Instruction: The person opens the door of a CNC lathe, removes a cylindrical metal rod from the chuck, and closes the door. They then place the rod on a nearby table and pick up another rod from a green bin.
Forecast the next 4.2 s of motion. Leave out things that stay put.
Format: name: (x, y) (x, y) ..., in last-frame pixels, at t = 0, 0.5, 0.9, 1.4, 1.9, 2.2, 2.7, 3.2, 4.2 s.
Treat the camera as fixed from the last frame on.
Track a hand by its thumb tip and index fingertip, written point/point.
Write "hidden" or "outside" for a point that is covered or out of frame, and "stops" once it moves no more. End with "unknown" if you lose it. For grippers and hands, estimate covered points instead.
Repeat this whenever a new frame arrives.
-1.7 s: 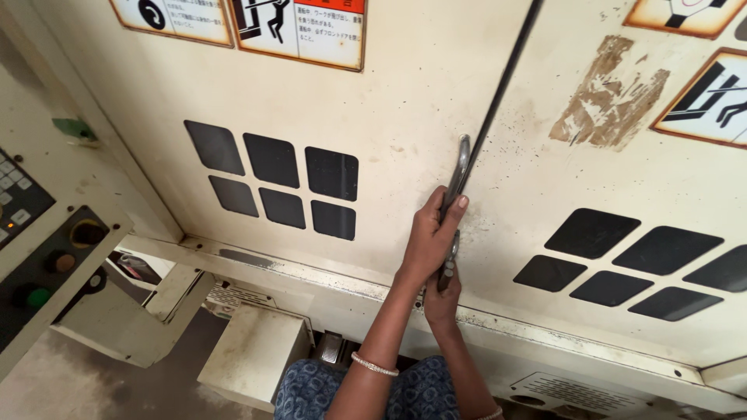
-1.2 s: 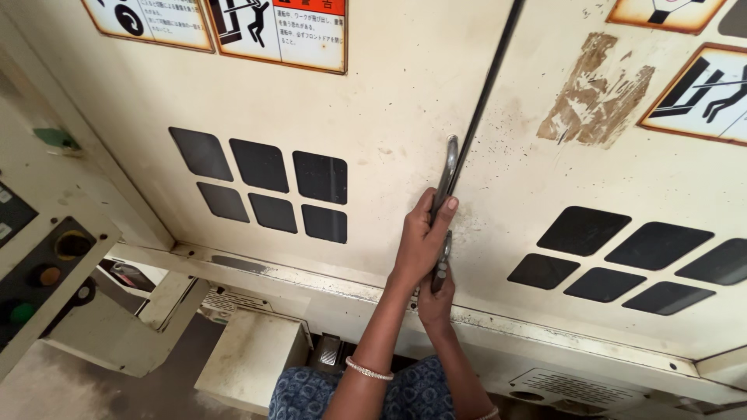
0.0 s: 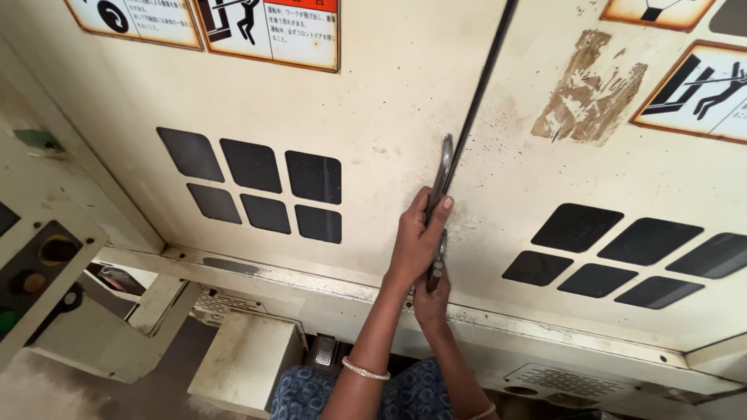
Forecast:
left hand: (450, 199)/(447, 213) (450, 200)/(444, 215) (451, 200)/(447, 216) (450, 199)/(444, 216) (447, 201)/(444, 215) (448, 202)/(444, 215) (449, 202)/(444, 219) (460, 212)/(447, 217) (455, 209)/(443, 212)

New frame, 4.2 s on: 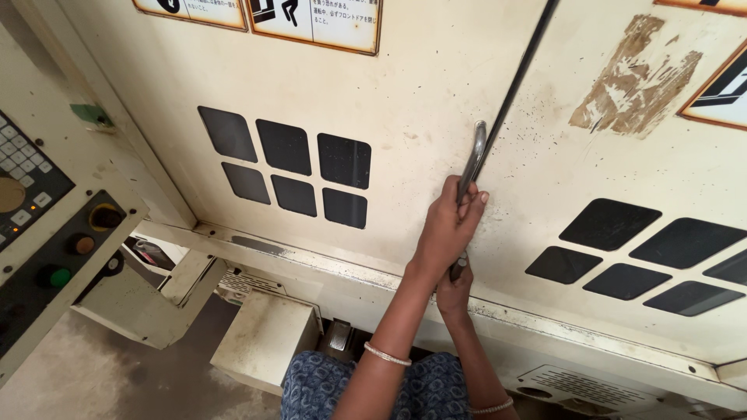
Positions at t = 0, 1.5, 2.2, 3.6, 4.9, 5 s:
left hand: (485, 195)/(473, 197) (443, 173)/(479, 197) (457, 178)/(479, 199) (459, 179)/(475, 200) stops

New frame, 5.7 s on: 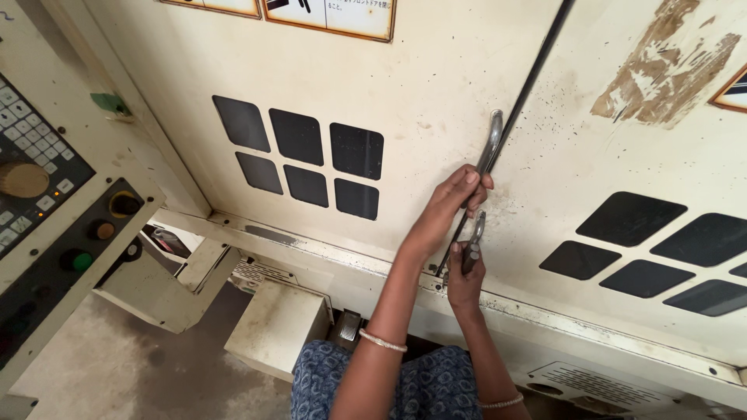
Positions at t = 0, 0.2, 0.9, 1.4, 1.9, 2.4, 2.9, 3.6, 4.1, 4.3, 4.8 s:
left hand: (475, 171)/(491, 190) (475, 175)/(492, 187) (477, 182)/(494, 182) (482, 183)/(489, 189) (495, 185)/(485, 197) stops
right hand: (455, 245)/(453, 252) (455, 245)/(454, 251) (455, 245)/(452, 252) (455, 245)/(453, 252) (455, 249)/(454, 248) (454, 250)/(455, 246) (455, 250)/(455, 241) stops

